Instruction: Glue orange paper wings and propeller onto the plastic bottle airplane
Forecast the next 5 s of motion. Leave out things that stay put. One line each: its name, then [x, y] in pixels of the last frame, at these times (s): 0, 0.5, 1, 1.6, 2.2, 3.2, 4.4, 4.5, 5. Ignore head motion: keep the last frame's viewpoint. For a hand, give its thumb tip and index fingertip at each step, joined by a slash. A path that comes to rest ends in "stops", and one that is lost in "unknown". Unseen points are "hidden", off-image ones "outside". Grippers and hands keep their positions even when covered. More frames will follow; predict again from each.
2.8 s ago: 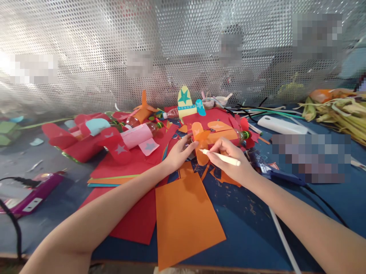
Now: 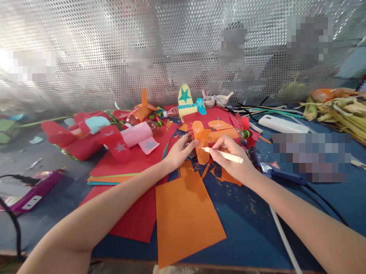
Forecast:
cream white pen: [223, 155] [223, 155] [223, 155] [226, 152] [226, 153] [229, 151] stops
right hand: [209, 151]/[216, 153] [209, 151]/[217, 154] [209, 151]/[217, 154] [211, 148]/[219, 151] [213, 148]/[220, 152] [213, 146]/[222, 149] stops

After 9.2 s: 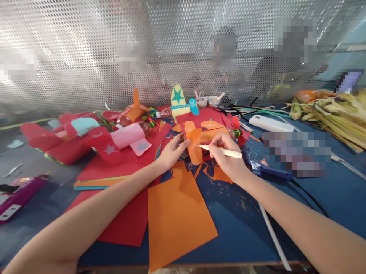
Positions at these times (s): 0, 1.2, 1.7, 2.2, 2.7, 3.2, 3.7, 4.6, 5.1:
right hand: [209, 146]/[214, 148] [208, 144]/[212, 148] [210, 140]/[214, 146] [210, 137]/[213, 146] [211, 138]/[214, 148] [204, 148]/[211, 149] stops

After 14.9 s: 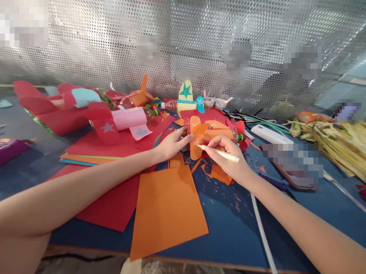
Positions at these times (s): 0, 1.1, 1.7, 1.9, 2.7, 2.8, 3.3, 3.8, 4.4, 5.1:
right hand: [205, 147]/[211, 150] [206, 147]/[212, 150] [206, 147]/[213, 150] [206, 147]/[212, 151] [205, 147]/[212, 151] [205, 147]/[212, 151] [213, 142]/[215, 151] [214, 141]/[213, 149] [217, 139]/[216, 147] [214, 141]/[213, 148]

